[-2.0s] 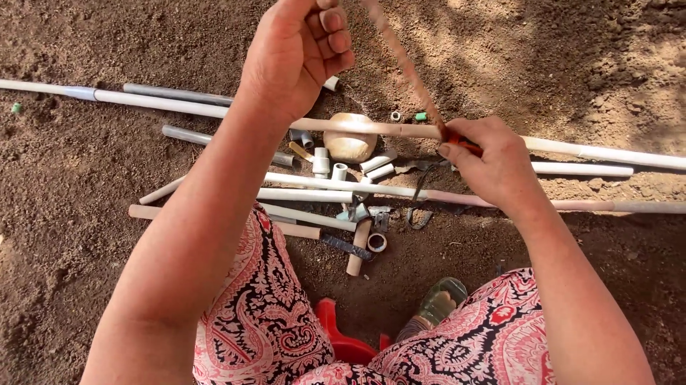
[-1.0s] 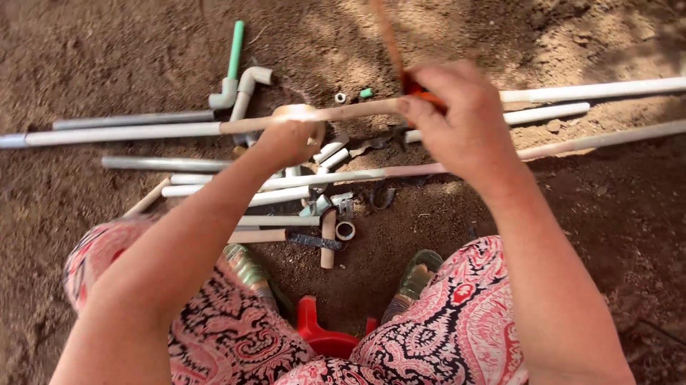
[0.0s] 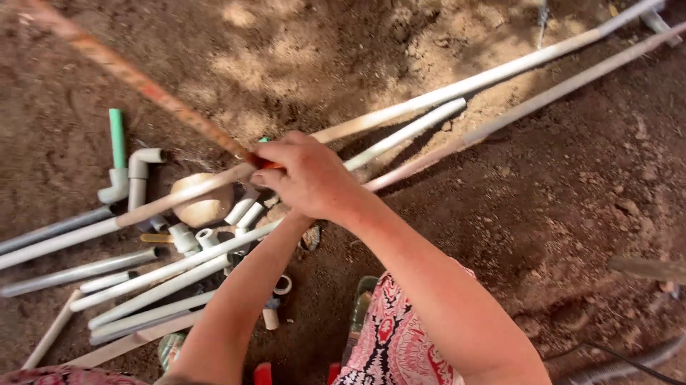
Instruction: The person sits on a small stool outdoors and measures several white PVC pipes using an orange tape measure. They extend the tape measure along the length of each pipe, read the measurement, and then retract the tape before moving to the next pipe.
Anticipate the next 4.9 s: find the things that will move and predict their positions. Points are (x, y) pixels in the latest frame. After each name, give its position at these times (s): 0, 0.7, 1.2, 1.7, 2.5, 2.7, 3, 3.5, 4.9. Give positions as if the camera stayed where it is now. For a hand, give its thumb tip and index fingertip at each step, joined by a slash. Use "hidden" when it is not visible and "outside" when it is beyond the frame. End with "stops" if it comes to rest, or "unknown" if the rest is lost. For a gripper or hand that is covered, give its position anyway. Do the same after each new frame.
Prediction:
orange tape measure: (266, 164) (257, 200) (259, 198) (253, 196) (241, 210) (235, 215) (241, 219) (241, 221) (209, 230)
short white PVC pipe: (399, 137) outside (113, 182) (26, 208) (78, 204) (83, 205) (97, 202) (110, 204) outside
left hand: (319, 133)/(310, 121) outside (183, 158)/(172, 150) (122, 162)/(114, 126) (157, 161)/(148, 125) (173, 164)/(158, 126) (196, 167)/(187, 146) (186, 164)/(199, 160) outside
right hand: (259, 176)/(252, 163) (238, 207)/(227, 190) (236, 207)/(237, 180) (223, 196)/(226, 174) (204, 215)/(207, 192) (201, 219)/(209, 193) (213, 220)/(215, 201) (209, 226)/(213, 202) (199, 252)/(185, 214)

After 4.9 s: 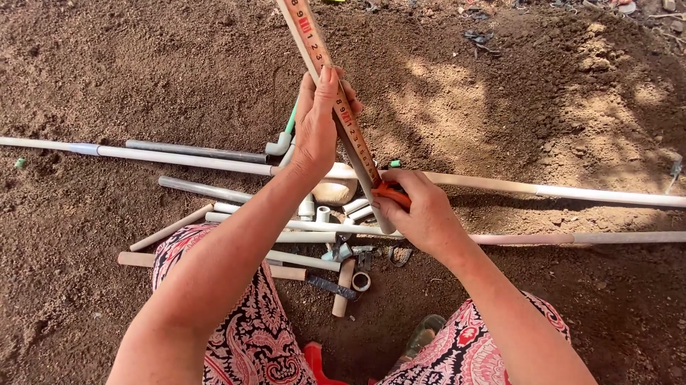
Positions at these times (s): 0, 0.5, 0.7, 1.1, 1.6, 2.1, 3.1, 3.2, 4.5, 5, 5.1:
short white PVC pipe: (334, 107) (332, 104) (326, 98) (312, 93) (312, 96) (318, 100) (321, 103) (322, 103) (329, 109) (330, 112) (331, 114)
left hand: (327, 69)/(340, 72) (322, 66)/(336, 69) (312, 58)/(330, 61) (290, 44)/(309, 48) (291, 48)/(310, 50) (299, 51)/(313, 59) (313, 60)/(310, 67) (313, 61)/(299, 70) (323, 67)/(323, 76) stops
right hand: (377, 207)/(381, 176) (375, 203)/(385, 174) (377, 201)/(388, 168) (381, 210)/(383, 173) (381, 209)/(376, 184) (379, 212)/(375, 184) (381, 214)/(381, 188) stops

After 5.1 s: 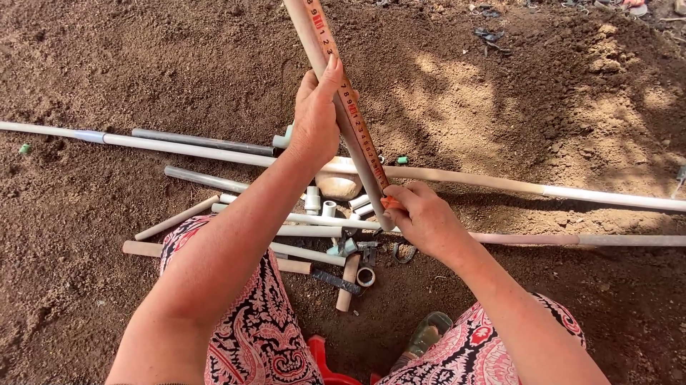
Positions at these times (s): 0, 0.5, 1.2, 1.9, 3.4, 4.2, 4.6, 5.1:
orange tape measure: (393, 202) (393, 204) (388, 210) (389, 211) (412, 186) (439, 172) (448, 169) (444, 173)
short white PVC pipe: (341, 109) (344, 113) (354, 118) (355, 121) (402, 129) (393, 150) (380, 144) (351, 87)
left hand: (336, 60)/(338, 70) (345, 64)/(347, 75) (363, 75)/(366, 83) (362, 74)/(367, 81) (429, 142)/(416, 133) (415, 170)/(404, 146) (405, 165)/(400, 137) (372, 102)/(355, 95)
right hand: (387, 215)/(388, 189) (385, 219)/(384, 192) (383, 221)/(381, 203) (384, 220)/(385, 211) (398, 195)/(414, 168) (426, 171)/(455, 148) (438, 166)/(481, 132) (431, 178)/(464, 139)

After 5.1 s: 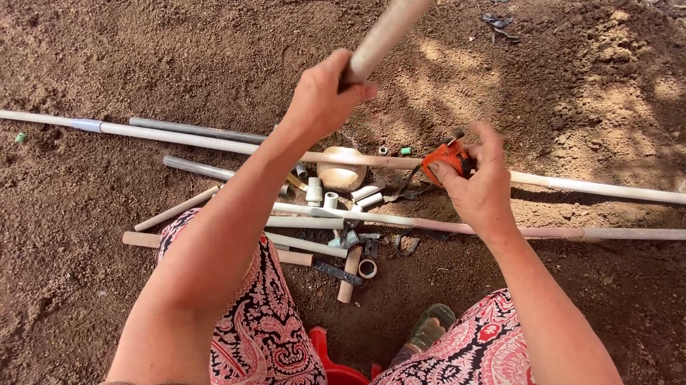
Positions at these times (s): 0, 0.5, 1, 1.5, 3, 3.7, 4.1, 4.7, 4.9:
orange tape measure: (447, 163) (437, 165) (441, 167) (433, 170) (424, 172) (427, 166) (475, 149) (483, 141) (483, 143)
short white PVC pipe: (352, 73) (379, 134) (385, 175) (392, 175) (320, 227) (253, 256) stops
long white and tan PVC pipe with blue coupling: (327, 157) (327, 157) (327, 157) (327, 157) (327, 157) (327, 157) (327, 157) (307, 154) (309, 159)
left hand: (373, 88)/(356, 81) (401, 120)/(385, 120) (407, 160)/(395, 151) (411, 147)/(395, 143) (425, 137)/(407, 134) (443, 185)/(431, 169) (375, 127)/(364, 120) (325, 171)/(321, 151) (320, 167)/(325, 148)
right hand: (434, 167)/(468, 127) (422, 166)/(458, 130) (422, 172)/(454, 132) (413, 183)/(438, 140) (406, 182)/(435, 143) (410, 183)/(428, 155) (449, 152)/(466, 138) (455, 147)/(485, 127) (456, 150)/(484, 127)

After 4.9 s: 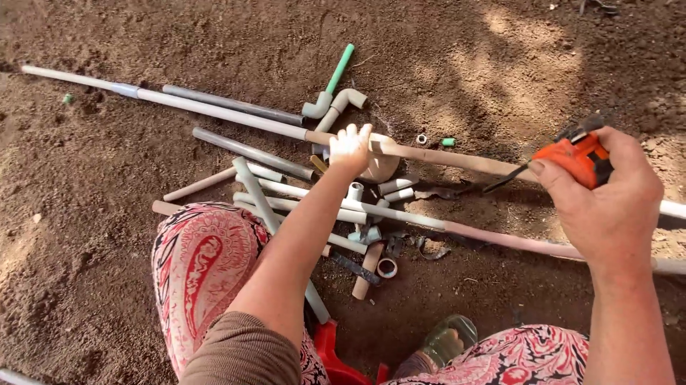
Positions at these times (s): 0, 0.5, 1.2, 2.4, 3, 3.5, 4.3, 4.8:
orange tape measure: (573, 158) (566, 158) (530, 141) (576, 167) (414, 189) (408, 195) (541, 217) (483, 171)
long white and tan PVC pipe with blue coupling: (349, 143) (350, 143) (369, 148) (507, 205) (497, 207) (509, 211) (615, 260) (552, 290)
left hand: (361, 151)/(368, 130) (364, 146)/(365, 151) (388, 161)/(389, 148) (358, 162)/(368, 148) (350, 159)/(353, 114) (237, 76)/(231, 52) outside/(175, 9) outside/(244, 5)
right hand: (534, 162)/(579, 136) (523, 163)/(574, 128) (498, 154)/(530, 131) (536, 180)/(573, 148) (407, 209)/(416, 184) (404, 210)/(419, 187) (525, 239)/(533, 206) (454, 189)/(473, 154)

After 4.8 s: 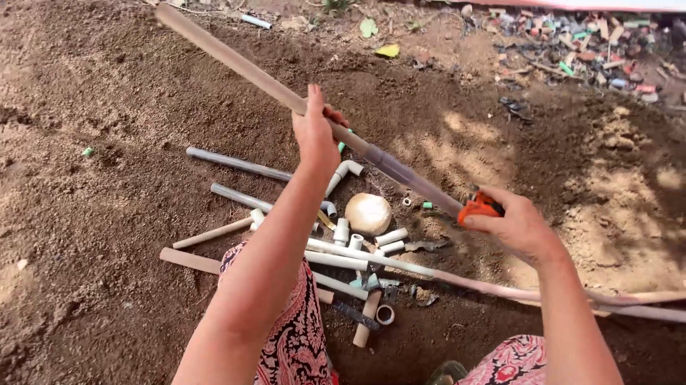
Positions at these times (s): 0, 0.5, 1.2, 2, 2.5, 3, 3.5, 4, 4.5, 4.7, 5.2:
orange tape measure: (479, 210) (339, 21) outside (305, 38) (356, 77) (449, 187) (456, 182) (450, 191) (443, 191) (447, 206) (439, 214)
long white and tan PVC pipe with blue coupling: (547, 267) (492, 227) (476, 214) (497, 240) (515, 250) (578, 277) (582, 276) (562, 249) stops
left hand: (312, 83)/(317, 95) (298, 72)/(328, 59) (309, 66)/(339, 55) (309, 63)/(342, 58) (324, 59)/(345, 56) (333, 104)/(329, 104) (362, 150)/(348, 154) (439, 187)/(428, 189) (440, 180)/(428, 184) (441, 159)/(432, 167) (374, 93)/(365, 105)
right hand: (462, 222)/(469, 199) (321, 25)/outside outside unknown

